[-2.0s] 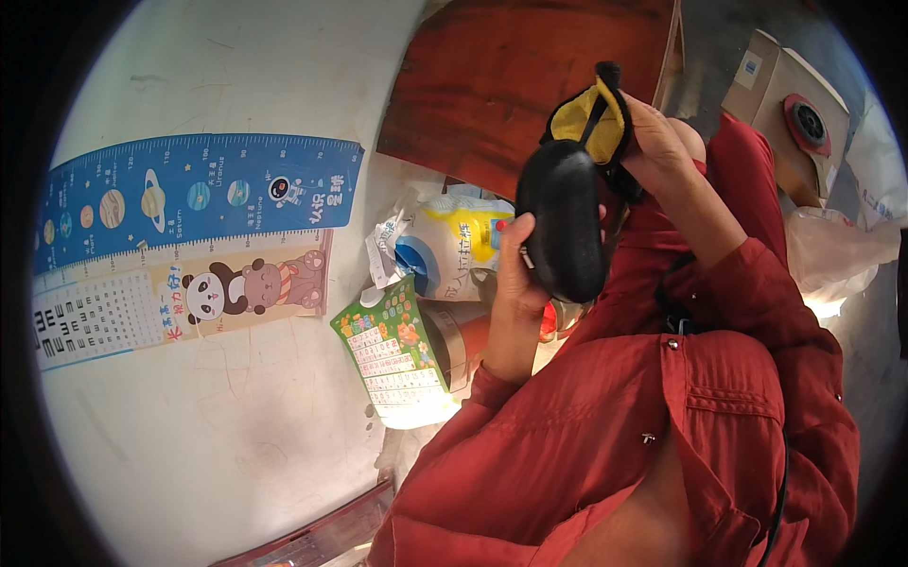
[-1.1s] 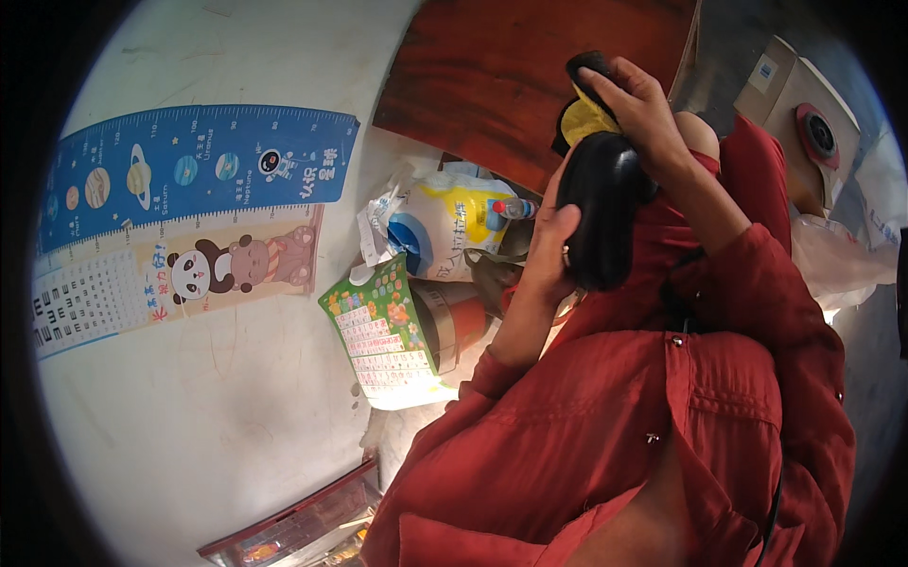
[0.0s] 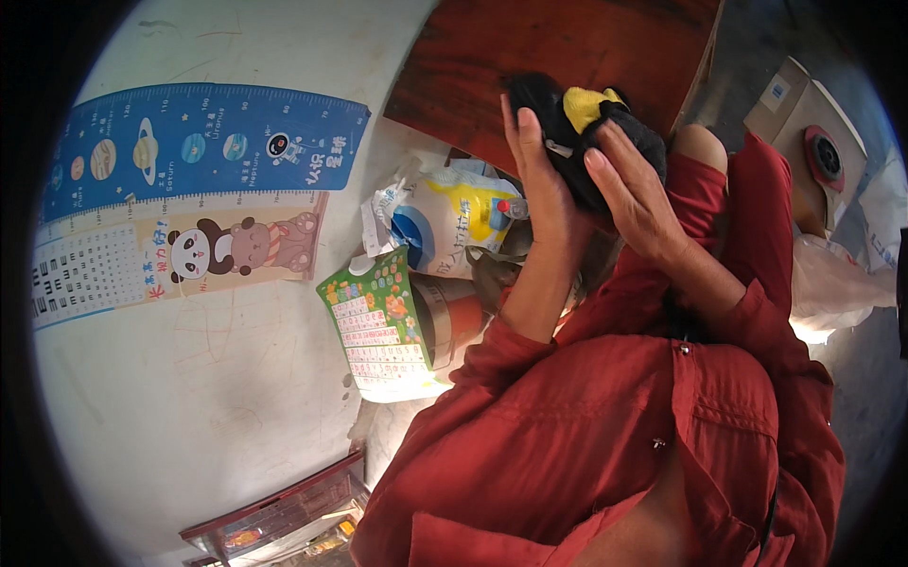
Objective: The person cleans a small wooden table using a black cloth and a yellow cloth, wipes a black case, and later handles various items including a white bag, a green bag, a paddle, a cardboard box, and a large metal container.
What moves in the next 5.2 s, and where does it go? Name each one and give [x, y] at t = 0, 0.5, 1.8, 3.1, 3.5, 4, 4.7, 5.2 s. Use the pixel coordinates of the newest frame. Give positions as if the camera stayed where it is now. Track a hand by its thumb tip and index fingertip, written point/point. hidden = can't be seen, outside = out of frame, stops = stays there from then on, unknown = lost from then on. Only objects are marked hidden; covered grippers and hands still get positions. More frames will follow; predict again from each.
black zippered glasses case: [550, 130] [590, 131] [587, 134] [577, 157] [513, 127] [539, 125] [557, 133] [536, 129]
black and yellow cloth: [610, 128] [624, 94] [619, 93] [622, 96] [621, 142] [627, 142] [623, 150] [618, 152]
left hand: [501, 118]/[531, 97] [542, 108]/[535, 83] [541, 123]/[551, 96] [493, 124]/[568, 110] [448, 115]/[502, 91] [485, 121]/[539, 93] [516, 116]/[564, 105] [488, 117]/[542, 98]
right hand: [584, 167]/[580, 140] [636, 108]/[608, 92] [619, 111]/[607, 97] [636, 116]/[608, 96] [629, 181]/[607, 138] [599, 173]/[591, 131] [598, 190]/[587, 147] [589, 204]/[574, 162]

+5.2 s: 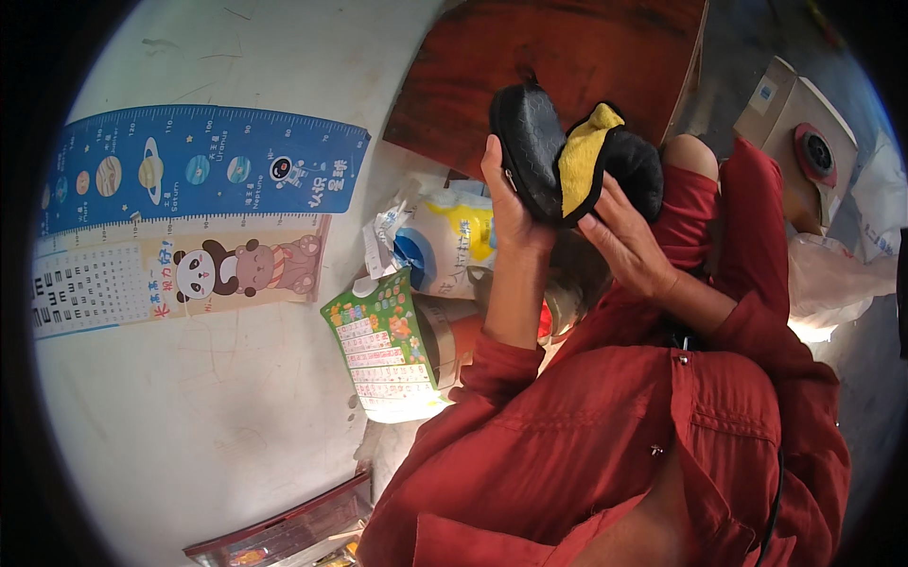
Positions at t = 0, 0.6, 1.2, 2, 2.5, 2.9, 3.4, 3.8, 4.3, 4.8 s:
black zippered glasses case: [528, 149] [549, 142] [500, 137] [454, 146] [442, 111] [440, 114] [435, 118] [439, 111] stops
black and yellow cloth: [607, 166] [606, 124] [616, 157] [566, 57] [578, 73] [506, 54] outside outside outside outside
left hand: [482, 139]/[533, 118] [486, 132]/[533, 106] [466, 139]/[454, 135] [421, 142]/[417, 141] [415, 112]/[402, 106] [417, 121]/[404, 115] [408, 123]/[402, 120] [411, 115]/[403, 113] stops
right hand: [582, 218]/[566, 178] [612, 126]/[580, 116] [576, 196]/[569, 161] [559, 33]/[551, 11] [609, 123]/[566, 84] [513, 76]/[494, 69] outside outside outside outside

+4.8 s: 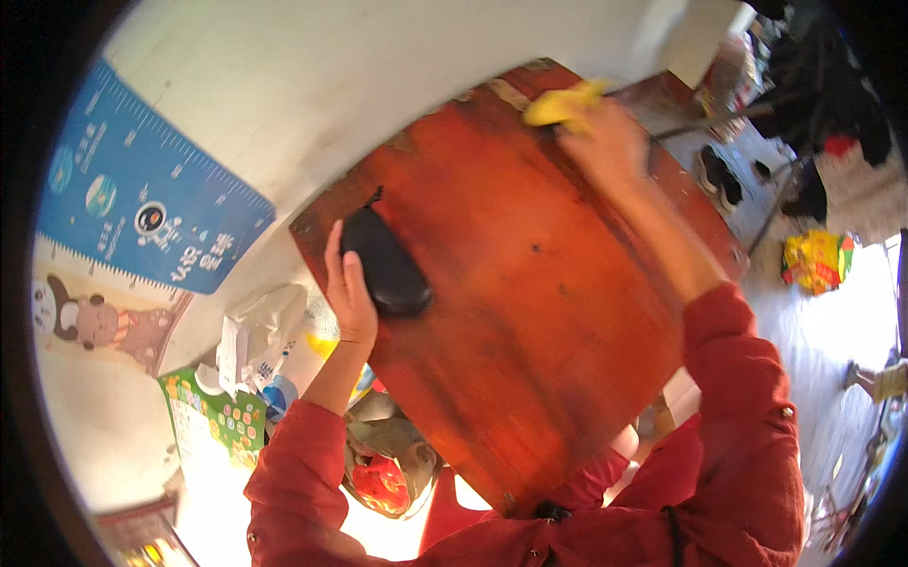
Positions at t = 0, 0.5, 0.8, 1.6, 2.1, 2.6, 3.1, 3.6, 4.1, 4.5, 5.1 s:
black zippered glasses case: [384, 264] [383, 266] [377, 267] [385, 262] [388, 264] [382, 262] [398, 266] [341, 261] [351, 257] [359, 254] [350, 257]
black and yellow cloth: [582, 118] [670, 154] [613, 120] [702, 244] [696, 181] [512, 181] [600, 81] [406, 192] [651, 319] [706, 211] [614, 261]
left hand: [348, 252]/[341, 222] [347, 254]/[339, 223] [340, 258]/[333, 228] [348, 248]/[343, 218] [352, 253]/[342, 225] [346, 252]/[338, 225] [371, 253]/[359, 223] [302, 277]/[286, 263] [314, 256]/[299, 239] [321, 252]/[304, 233] [312, 258]/[300, 238]
right hand: [567, 135]/[575, 116] [664, 170]/[673, 152] [595, 142]/[600, 111] [690, 274]/[700, 246] [678, 195]/[692, 175] [515, 205]/[505, 178] [595, 88]/[606, 74] [403, 225]/[387, 205] [654, 358]/[651, 326] [680, 209]/[696, 196] [614, 290]/[604, 264]

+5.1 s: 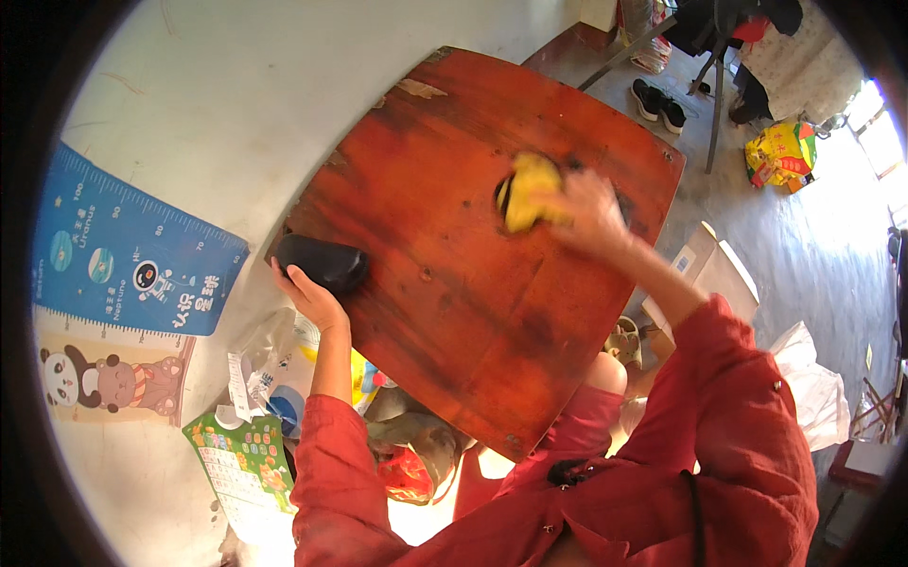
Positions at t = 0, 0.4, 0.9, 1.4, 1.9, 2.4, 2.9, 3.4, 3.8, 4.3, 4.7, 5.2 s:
black zippered glasses case: [321, 262] [323, 260] [332, 249] [337, 250] [344, 242] [345, 247] [334, 251] [351, 234] [439, 257] [424, 256] stops
black and yellow cloth: [546, 196] [490, 136] [551, 327] [517, 126] [508, 374] [613, 98] [441, 234] [593, 351] [599, 367] [543, 395] [574, 401] [378, 383]
left hand: [288, 270]/[276, 259] [292, 261]/[278, 252] [298, 257]/[283, 249] [297, 257]/[282, 248] [301, 253]/[286, 245] [300, 259]/[286, 249] [294, 259]/[280, 250] [320, 228]/[309, 217] [457, 267]/[460, 255] [454, 404]/[452, 388] [569, 474]/[541, 396] [416, 406]/[366, 378]
right hand: [557, 222]/[536, 200] [474, 158]/[466, 140] [572, 354]/[542, 340] [498, 144]/[495, 122] [536, 407]/[500, 402] [592, 102]/[603, 83] [441, 257]/[421, 246] [637, 298]/[591, 302] [663, 320]/[589, 318] [666, 318]/[632, 299] [619, 353]/[579, 352] [605, 397]/[586, 383]

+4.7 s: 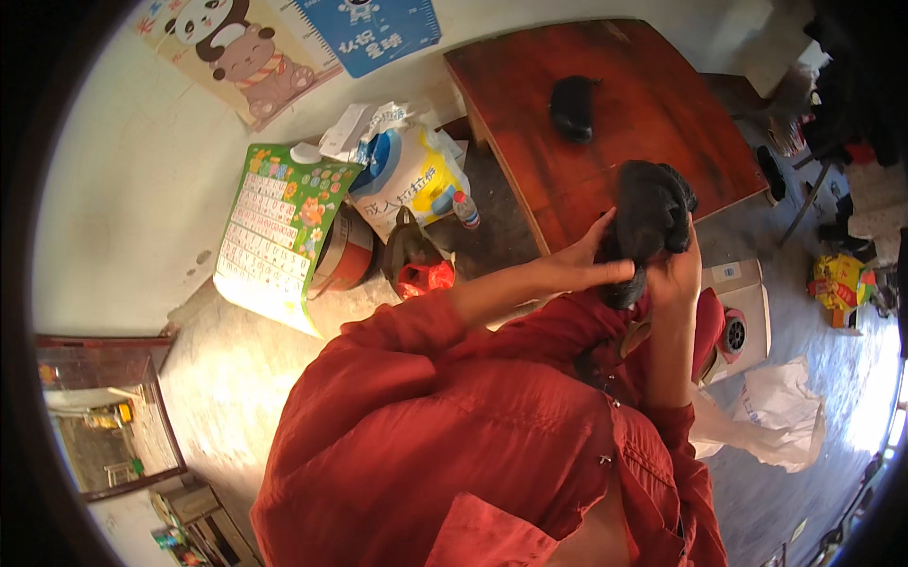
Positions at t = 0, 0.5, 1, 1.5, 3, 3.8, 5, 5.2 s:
black and yellow cloth: [647, 224] [528, 125] [608, 212] [683, 155] [722, 122] [691, 197] [529, 265] [522, 229]
left hand: [627, 265]/[622, 216] [533, 166]/[530, 111] [581, 243]/[622, 230] [674, 169]/[699, 162] [725, 138]/[730, 130] [662, 216]/[691, 224] [510, 305]/[517, 298] [513, 232]/[516, 209]
right hand: [688, 215]/[664, 194] [665, 245]/[652, 234] [710, 227]/[702, 224] [694, 227]/[671, 213] [685, 211]/[659, 216] [687, 223]/[667, 198] [707, 219]/[678, 207] [690, 210]/[715, 207]

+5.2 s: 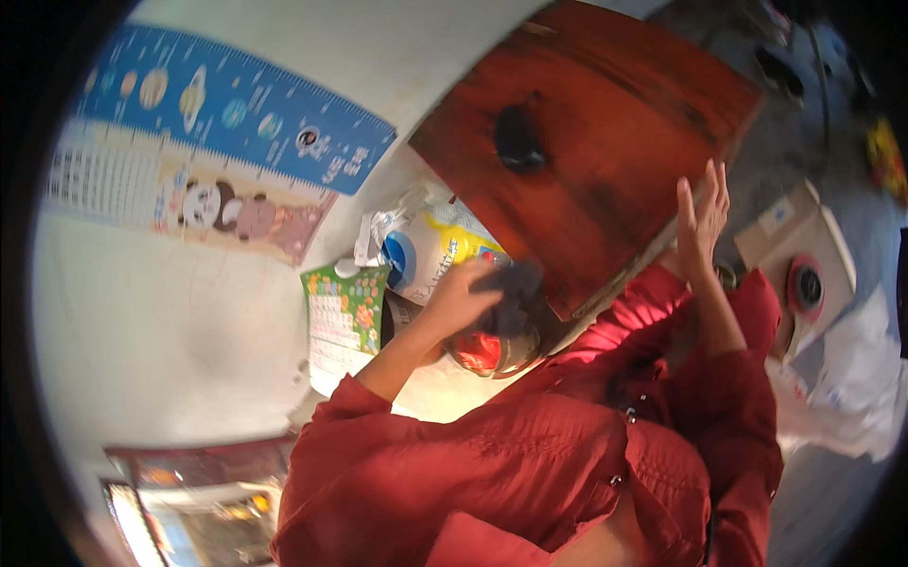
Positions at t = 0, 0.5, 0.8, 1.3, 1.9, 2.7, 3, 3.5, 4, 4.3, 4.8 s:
black and yellow cloth: [511, 288] [495, 181] [441, 135] [455, 154] [526, 234] [495, 206] [553, 271] [534, 260] [484, 294] [552, 203] [644, 146]
left hand: [500, 296]/[500, 272] [504, 184]/[489, 167] [447, 122]/[436, 121] [456, 151]/[441, 149] [528, 234]/[500, 233] [497, 202]/[484, 208] [560, 272]/[536, 272] [544, 285]/[533, 253] [484, 306]/[476, 280] [540, 222]/[536, 186] [557, 158]/[512, 118]
right hand: [682, 183]/[711, 162] [631, 185]/[651, 154] [626, 192]/[647, 154] [624, 181]/[645, 150] [623, 179]/[645, 148] [623, 172]/[647, 141] [621, 170]/[644, 140] [621, 177]/[642, 146] [623, 176]/[645, 148] [558, 249]/[573, 182] [629, 178]/[638, 131]

